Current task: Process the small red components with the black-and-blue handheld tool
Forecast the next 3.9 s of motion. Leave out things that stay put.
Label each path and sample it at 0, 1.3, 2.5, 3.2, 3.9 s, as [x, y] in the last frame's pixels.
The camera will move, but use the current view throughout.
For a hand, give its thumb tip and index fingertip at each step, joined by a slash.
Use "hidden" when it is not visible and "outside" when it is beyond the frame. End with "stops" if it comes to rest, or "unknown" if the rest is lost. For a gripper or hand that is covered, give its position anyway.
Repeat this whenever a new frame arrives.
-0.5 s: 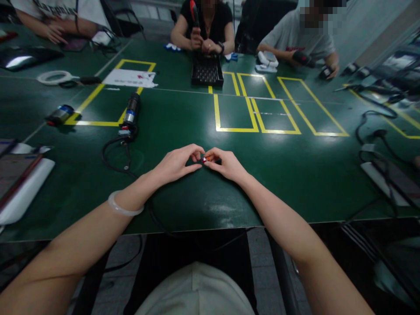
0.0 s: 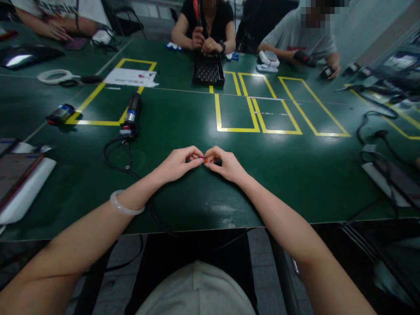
black-and-blue corded electric screwdriver: [131, 116] [133, 113] [205, 143] [205, 142] [181, 126]
small red switch component: [205, 160] [203, 161] [205, 160] [202, 160] [177, 143]
left hand: [204, 160]/[203, 160] [144, 133]/[129, 124] [202, 168]/[203, 146] [205, 163]/[200, 147] [182, 146]/[174, 130]

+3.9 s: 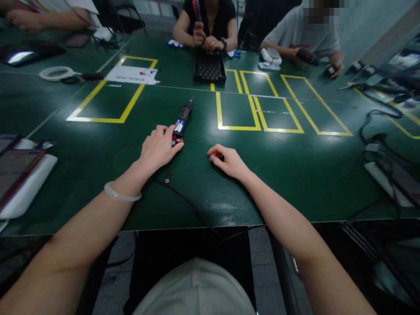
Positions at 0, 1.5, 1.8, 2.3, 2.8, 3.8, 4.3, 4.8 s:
black-and-blue corded electric screwdriver: [182, 123] [115, 105] stops
small red switch component: [178, 141] [116, 118] [116, 119] [171, 140] [200, 162] [202, 161] [201, 160] [203, 157]
left hand: [182, 143]/[174, 127] [122, 119]/[110, 115] [119, 119]/[111, 117] [172, 138]/[172, 137] [199, 164]/[202, 154] [201, 166]/[202, 155] [202, 165]/[202, 158] [202, 159]/[202, 154]
right hand: [212, 158]/[209, 157] [211, 158]/[209, 159] [211, 159]/[209, 159] [211, 159]/[209, 160] [207, 165]/[200, 156] [207, 165]/[205, 161] [204, 166]/[204, 163] [205, 160]/[203, 160]

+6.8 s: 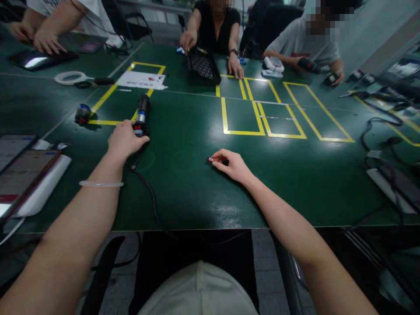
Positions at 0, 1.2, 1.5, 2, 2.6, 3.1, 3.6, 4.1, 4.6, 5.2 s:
black-and-blue corded electric screwdriver: [141, 116] [215, 144] [215, 144] [208, 138] [141, 113] [127, 110] [127, 110] [127, 108] [127, 112] [127, 112]
small red switch component: [211, 160] [211, 161] [210, 160] [201, 156] [136, 129] [124, 126] [126, 126] [162, 143] [203, 162] [208, 165]
left hand: [151, 138]/[136, 123] [209, 171]/[209, 148] [212, 163]/[209, 146] [203, 158]/[202, 141] [144, 129]/[132, 118] [131, 126]/[119, 119] [134, 125]/[119, 122] [134, 118]/[132, 118] [202, 164]/[207, 150] [208, 171]/[213, 152]

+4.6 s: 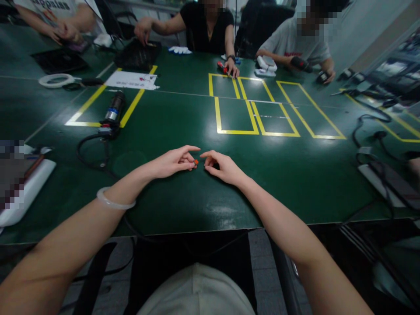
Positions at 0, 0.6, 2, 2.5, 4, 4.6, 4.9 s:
black-and-blue corded electric screwdriver: [114, 114] [114, 114] [114, 114] [114, 114] [121, 116] [183, 135] [205, 147]
small red switch component: [196, 163] [201, 166] [202, 163] [203, 164] [205, 163] [206, 162] [208, 163]
left hand: [195, 165]/[200, 151] [201, 173]/[206, 153] [202, 166]/[201, 168] [202, 165]/[199, 168] [137, 136]/[122, 128] [188, 160]/[182, 149] [204, 172]/[201, 161]
right hand: [207, 168]/[200, 160] [205, 169]/[204, 166] [204, 168]/[204, 164] [204, 169]/[206, 164] [207, 166]/[209, 164] [208, 164]/[210, 162] [210, 165]/[214, 162]

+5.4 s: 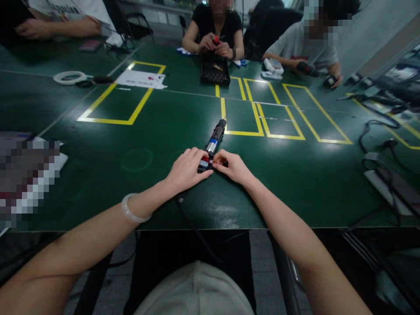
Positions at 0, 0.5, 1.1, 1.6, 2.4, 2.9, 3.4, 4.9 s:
black-and-blue corded electric screwdriver: [213, 145] [214, 144] [213, 143] [187, 129] [114, 109] [114, 109] [114, 109] [116, 114]
small red switch component: [211, 163] [211, 161] [209, 162] [185, 145] [120, 124] [121, 126] [120, 125] [206, 168]
left hand: [211, 169]/[207, 160] [214, 162]/[211, 142] [215, 163]/[216, 145] [192, 147]/[187, 131] [130, 125]/[120, 118] [131, 130]/[112, 119] [127, 126]/[112, 117] [206, 173]/[215, 152]
right hand: [213, 166]/[215, 163] [215, 164]/[216, 165] [216, 161]/[212, 158] [217, 161]/[215, 160] [217, 163]/[214, 162] [217, 162]/[214, 162] [217, 163]/[214, 163] [209, 171]/[206, 168]

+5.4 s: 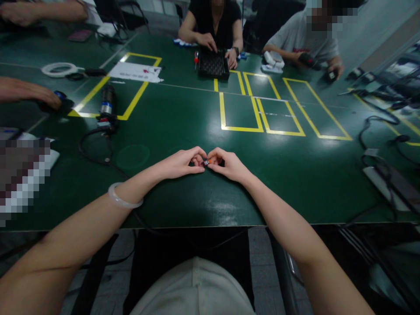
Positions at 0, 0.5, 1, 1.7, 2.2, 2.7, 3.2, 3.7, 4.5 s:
left hand: [205, 171]/[207, 161] [206, 168]/[205, 165] [206, 164]/[205, 166] [207, 167]/[205, 166] [207, 166]/[204, 166] [206, 164]/[203, 167] stops

